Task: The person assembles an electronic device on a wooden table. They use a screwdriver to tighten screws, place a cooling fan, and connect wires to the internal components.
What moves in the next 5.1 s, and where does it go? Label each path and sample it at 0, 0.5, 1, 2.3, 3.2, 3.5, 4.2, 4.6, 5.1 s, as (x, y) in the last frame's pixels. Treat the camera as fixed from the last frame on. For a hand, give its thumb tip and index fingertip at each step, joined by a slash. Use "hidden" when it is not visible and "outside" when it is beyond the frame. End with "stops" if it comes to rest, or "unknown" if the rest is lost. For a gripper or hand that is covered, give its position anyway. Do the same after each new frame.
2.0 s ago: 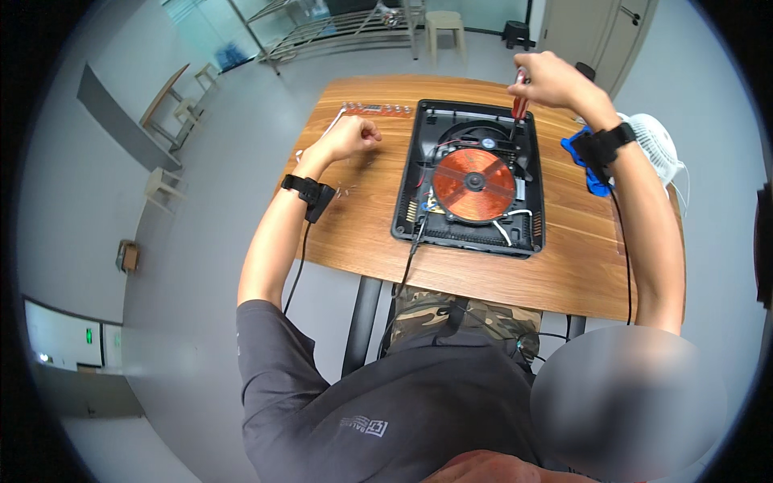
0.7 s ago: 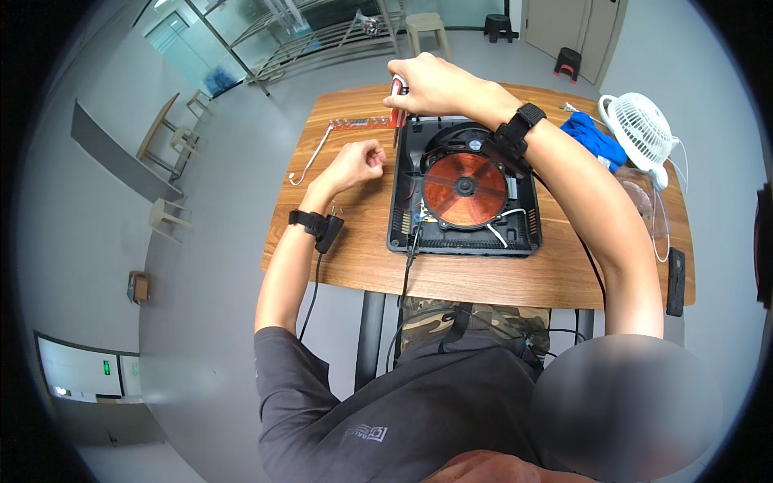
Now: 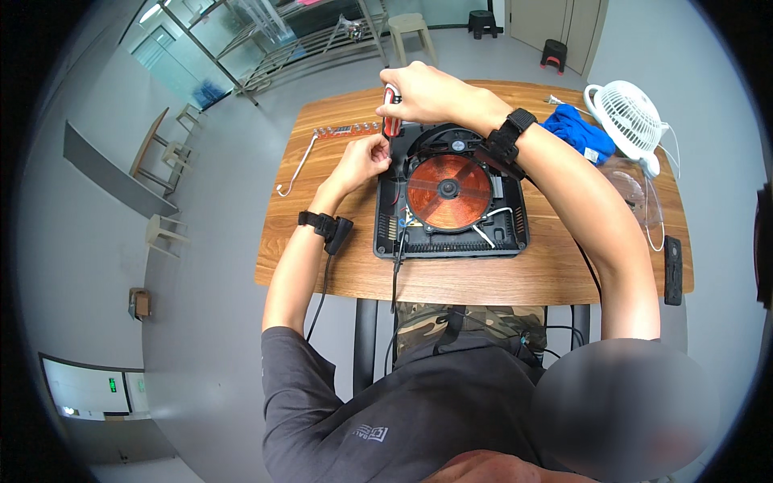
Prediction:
red-handled screwdriver: (391, 124) (399, 120) (420, 106) (423, 112) (417, 113) (419, 113) (420, 116) (418, 111) (423, 110)
left hand: (387, 162)/(384, 157) (395, 160)/(391, 154) (417, 145)/(416, 140) (422, 138)/(420, 131) (422, 146)/(424, 140) (423, 145)/(423, 140) (414, 138)/(419, 131) (428, 126)/(416, 112) (430, 123)/(428, 104)
right hand: (380, 111)/(397, 92) (386, 106)/(405, 88) (402, 95)/(425, 76) (411, 93)/(428, 81) (386, 98)/(418, 84) (390, 98)/(421, 85) (396, 97)/(422, 88) (395, 97)/(420, 83) (402, 98)/(431, 85)

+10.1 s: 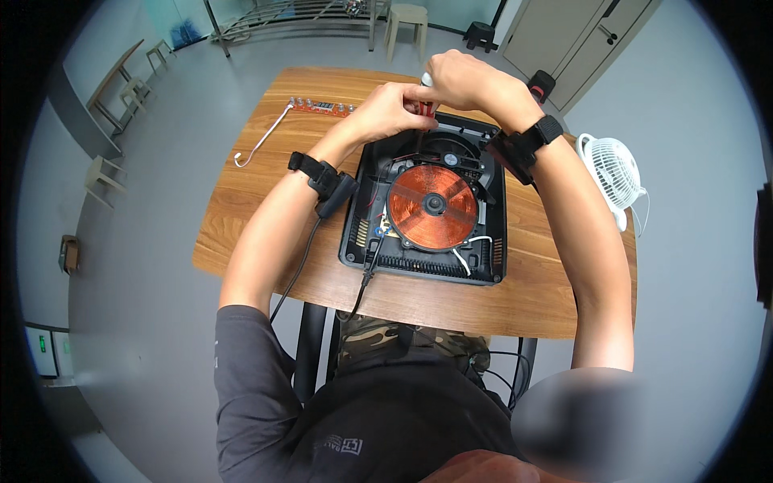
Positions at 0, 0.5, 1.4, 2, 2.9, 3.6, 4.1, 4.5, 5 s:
red-handled screwdriver: (424, 111) (432, 118) (444, 97) (531, 179) (529, 207) stops
orange control board with white cable: (324, 106) (324, 106) (324, 106) (324, 106) (324, 106) (334, 108) (334, 112) (327, 100) (349, 100)
left hand: (429, 125)/(430, 112) (439, 134)/(434, 118) (442, 114)/(440, 105) (493, 159)/(514, 149) (281, 187)/(281, 182) (323, 120)/(328, 98) (335, 120)/(332, 110) (323, 111)/(318, 102) (340, 108)/(339, 97)
right hand: (410, 95)/(438, 90) (422, 103)/(444, 94) (442, 90)/(462, 76) (517, 181)/(529, 177) (518, 209)/(535, 214) (513, 172)/(539, 178) (468, 139)/(489, 137) (460, 133)/(481, 131) (441, 122)/(458, 100)

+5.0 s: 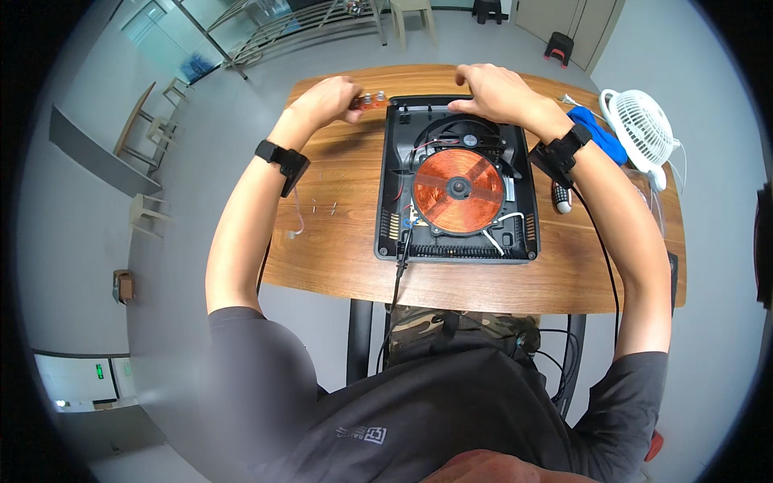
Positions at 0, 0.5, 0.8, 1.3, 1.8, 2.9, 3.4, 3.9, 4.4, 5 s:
orange control board with white cable: (358, 103) (447, 97) (471, 97) (457, 104) (457, 109) (453, 111) stops
left hand: (353, 111)/(350, 101) (445, 108)/(445, 89) (468, 108)/(465, 90) (426, 117)/(428, 98) (420, 123)/(421, 104) (400, 111)/(409, 103) (401, 123)/(409, 106) (398, 119)/(405, 106) (399, 121)/(407, 107) (402, 139)/(401, 127)
right hand: (451, 105)/(464, 80) (457, 111)/(460, 91) (485, 112)/(484, 96) (493, 116)/(490, 99) (493, 124)/(491, 107) (497, 125)/(487, 108) (498, 123)/(490, 108) (496, 122)/(488, 106) stops

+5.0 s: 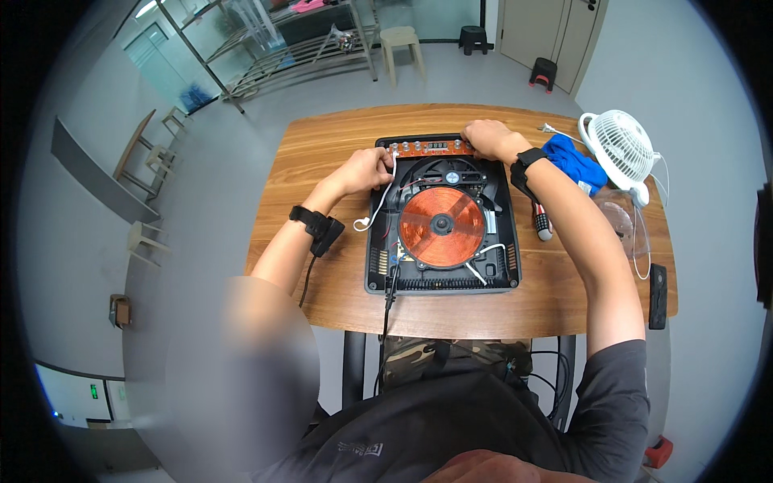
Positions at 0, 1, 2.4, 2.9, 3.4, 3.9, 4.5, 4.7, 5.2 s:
left hand: (390, 179)/(389, 167) (385, 217)/(386, 196) (387, 227)/(389, 215) (392, 234)/(392, 228) (397, 231)/(396, 227) (397, 226)/(396, 220) (400, 231)/(397, 223) (399, 229)/(396, 217) (401, 235)/(396, 211)

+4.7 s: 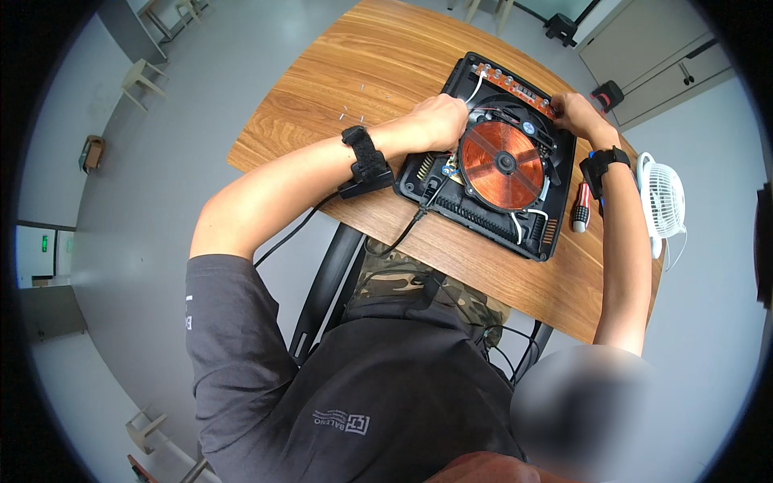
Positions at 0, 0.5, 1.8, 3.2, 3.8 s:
left hand: (448, 146)/(451, 132) (448, 152)/(453, 126) (443, 156)/(444, 140) (408, 98)/(406, 94) (416, 106)/(439, 90)
right hand: (558, 125)/(553, 107) (558, 123)/(555, 107) (559, 124)/(553, 107) (553, 124)/(550, 105) (546, 133)/(534, 118)

